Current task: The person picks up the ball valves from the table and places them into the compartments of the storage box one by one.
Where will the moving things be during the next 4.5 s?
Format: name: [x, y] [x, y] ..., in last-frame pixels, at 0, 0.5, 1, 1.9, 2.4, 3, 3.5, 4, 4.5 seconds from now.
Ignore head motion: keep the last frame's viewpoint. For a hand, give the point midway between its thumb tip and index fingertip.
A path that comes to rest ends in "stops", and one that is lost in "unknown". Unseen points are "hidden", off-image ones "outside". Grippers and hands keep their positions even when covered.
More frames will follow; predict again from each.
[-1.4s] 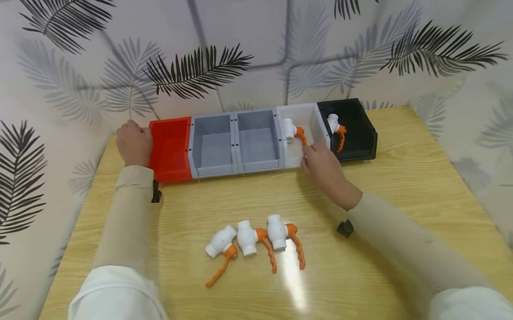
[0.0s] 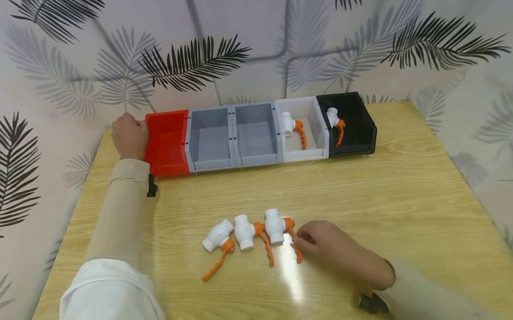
white ball valve with orange handle: [279, 226] [279, 226] [279, 226] [281, 221] [280, 208] [275, 179] [270, 161] [266, 147] [262, 137]
right hand: [294, 235] [291, 233] [290, 231] [292, 225] [292, 214] [287, 188] [282, 171] [277, 159] [272, 149]

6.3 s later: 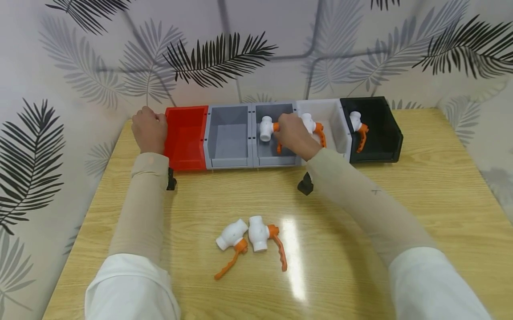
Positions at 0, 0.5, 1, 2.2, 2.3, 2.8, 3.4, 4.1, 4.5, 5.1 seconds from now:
right hand: [279, 136] [276, 138] [276, 137] [277, 140] [276, 140] [280, 153] [315, 173] [385, 154] [396, 136] [386, 114]

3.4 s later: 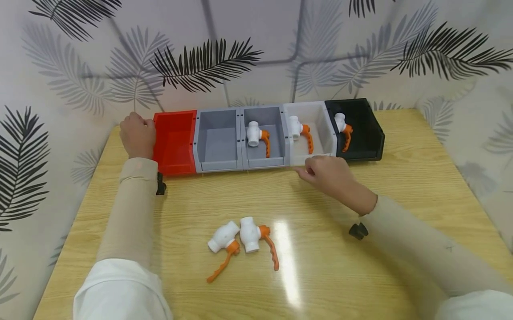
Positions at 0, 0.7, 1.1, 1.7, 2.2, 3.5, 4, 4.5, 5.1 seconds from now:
left hand: [154, 126] [154, 126] [153, 125] [153, 126] [154, 125] [154, 126] [152, 124] [147, 126] [184, 163]
right hand: [303, 173] [369, 153] [378, 135] [368, 115] [369, 109] stops

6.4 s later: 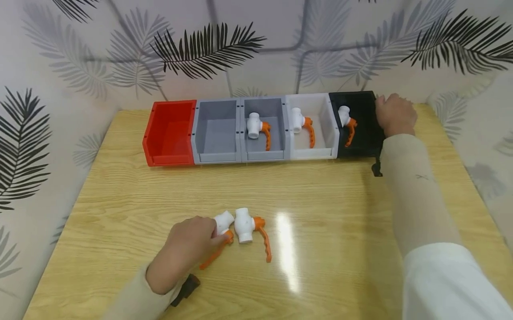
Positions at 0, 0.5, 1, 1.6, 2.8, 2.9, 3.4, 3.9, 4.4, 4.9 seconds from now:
white ball valve with orange handle: [222, 226] [222, 226] [221, 223] [219, 213] [223, 206] [223, 204] [221, 195] [214, 174] [208, 147] [213, 135]
left hand: [225, 236] [224, 247] [222, 239] [217, 230] [221, 224] [222, 223] [221, 213] [216, 195] [212, 169] [219, 154]

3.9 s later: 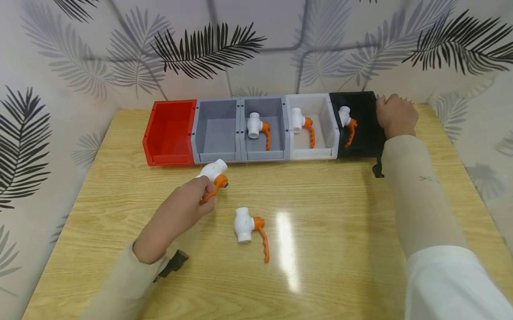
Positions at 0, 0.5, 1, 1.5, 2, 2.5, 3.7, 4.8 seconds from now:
white ball valve with orange handle: [214, 174] [208, 147] [213, 134] [215, 132] [218, 130] stops
left hand: [216, 195] [212, 169] [219, 154] [223, 149] [228, 145] [233, 142] [234, 145] [256, 177]

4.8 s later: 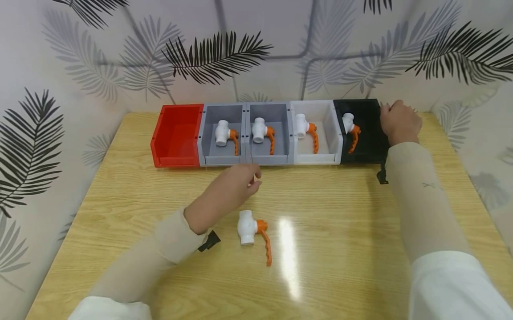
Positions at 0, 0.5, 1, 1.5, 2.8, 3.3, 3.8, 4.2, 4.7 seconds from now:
white ball valve with orange handle: [251, 228] [251, 228] [251, 227] [250, 227] [257, 208] stops
left hand: [260, 180] [270, 225] [270, 234] [267, 238] [248, 220] [247, 217] [248, 218] stops

